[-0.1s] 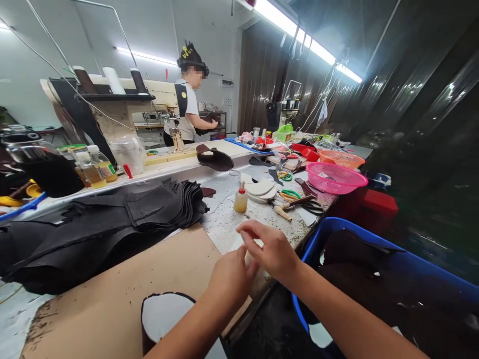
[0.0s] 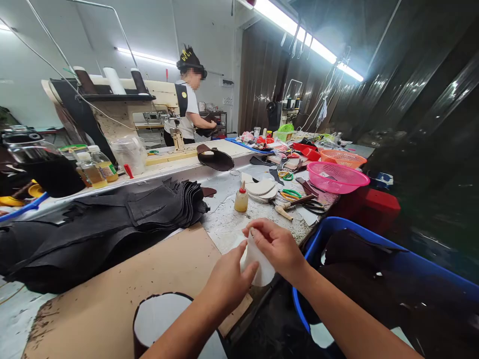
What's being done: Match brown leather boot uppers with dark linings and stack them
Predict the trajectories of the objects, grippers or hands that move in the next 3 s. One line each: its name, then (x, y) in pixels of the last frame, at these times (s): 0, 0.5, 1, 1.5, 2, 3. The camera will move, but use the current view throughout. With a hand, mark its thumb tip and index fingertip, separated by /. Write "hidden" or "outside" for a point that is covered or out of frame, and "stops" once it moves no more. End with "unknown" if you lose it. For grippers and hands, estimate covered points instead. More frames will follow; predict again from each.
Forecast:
brown leather boot upper: (163, 321) (163, 321) (163, 321) outside outside outside
white crescent toe stiffener: (257, 261) (235, 250) (184, 269) (164, 274) outside outside
left hand: (258, 260)/(256, 245) (236, 237)/(235, 238) (192, 257)/(194, 258) outside/(175, 358) outside outside
right hand: (248, 231)/(243, 232) (254, 265)/(240, 263) (250, 248)/(244, 221) (192, 259)/(201, 265) (178, 348)/(183, 353) (177, 348)/(184, 352)

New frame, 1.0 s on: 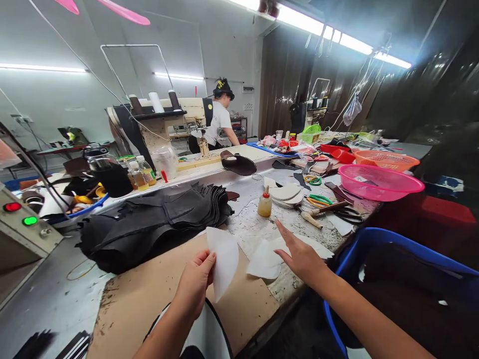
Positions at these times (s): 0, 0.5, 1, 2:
brown leather boot upper: (202, 335) (206, 353) outside outside
white crescent toe stiffener: (223, 259) (209, 261) outside (180, 358)
left hand: (225, 252)/(225, 253) outside/(211, 340) outside outside
right hand: (276, 250)/(271, 223) (225, 254)/(232, 260) (212, 332)/(217, 337) (211, 333)/(217, 337)

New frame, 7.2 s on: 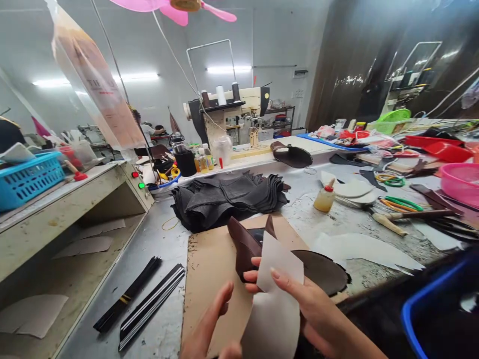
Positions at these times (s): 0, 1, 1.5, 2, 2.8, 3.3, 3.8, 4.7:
brown leather boot upper: (251, 251) (251, 251) (279, 236) (299, 236) (283, 248) (281, 243) (281, 241) (301, 240)
off-white heel stiffener: (275, 299) (276, 301) (267, 301) (269, 277) (257, 269) (251, 265) (253, 260) hidden
left hand: (240, 341)/(235, 291) (262, 292)/(264, 292) (243, 241)/(247, 241) (254, 243)/(258, 247) (245, 259)/(245, 245) (241, 257)/(243, 242) (253, 239)/(248, 230) (268, 235)/(270, 226)
right hand: (272, 267)/(253, 261) (275, 286)/(276, 298) (259, 271)/(253, 271) (257, 247)/(249, 246) unknown

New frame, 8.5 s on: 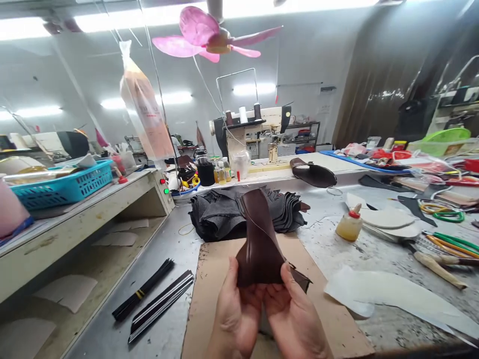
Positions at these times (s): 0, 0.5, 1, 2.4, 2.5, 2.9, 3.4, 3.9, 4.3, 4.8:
brown leather boot upper: (260, 247) (259, 278) (249, 270) (249, 270) (249, 270) (237, 278) (248, 289) (245, 288) (248, 290) (249, 294)
narrow black strip: hidden (166, 296) (191, 276) hidden hidden (197, 241) (214, 275) (207, 237) (212, 273) (215, 280)
left hand: (238, 255)/(251, 250) (156, 315)/(157, 315) (175, 302)/(175, 312) (232, 346)/outside (241, 349)/outside (214, 271)/(216, 275) (212, 280)/(205, 269) (212, 283)/(200, 270) (211, 285)/(199, 272) (214, 284)/(210, 274)
right hand: (285, 257)/(269, 253) (263, 290)/(264, 287) (239, 324)/(237, 325) unknown

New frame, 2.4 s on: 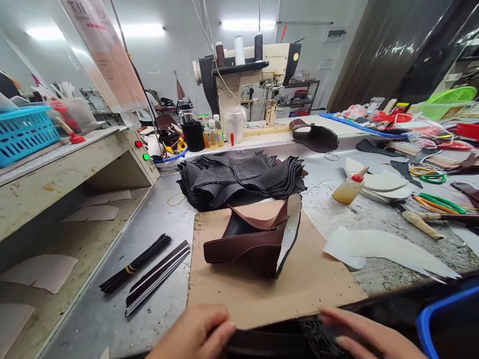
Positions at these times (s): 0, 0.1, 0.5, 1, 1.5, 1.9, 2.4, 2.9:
brown leather boot upper: (254, 244) (254, 244) (237, 251) (249, 260) (245, 259) (249, 261) stops
narrow black strip: hidden hidden (186, 215) (210, 249) (198, 210) (207, 247) (211, 254) (215, 254)
left hand: (238, 323)/(221, 357) (249, 325)/(234, 358) (210, 246)/(212, 248) (208, 254)/(198, 242) (208, 258)/(192, 244) (207, 259)/(191, 246) (210, 259)/(204, 246) (211, 257)/(215, 261)

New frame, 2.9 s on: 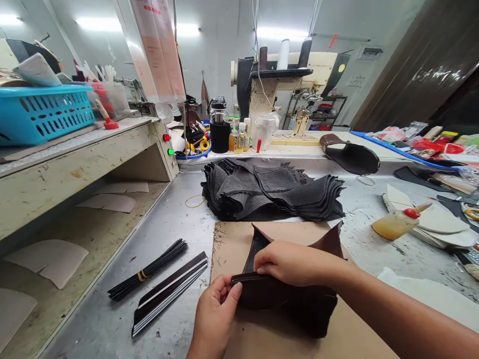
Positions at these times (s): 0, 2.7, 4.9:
brown leather boot upper: (292, 297) (385, 255) hidden
dark fabric boot lining: hidden (284, 142) (335, 273)
left hand: (246, 282)/(245, 284) (289, 196)/(264, 151) unknown
right hand: (264, 269)/(259, 282) (318, 146)/(307, 151) (300, 231)/(298, 234)

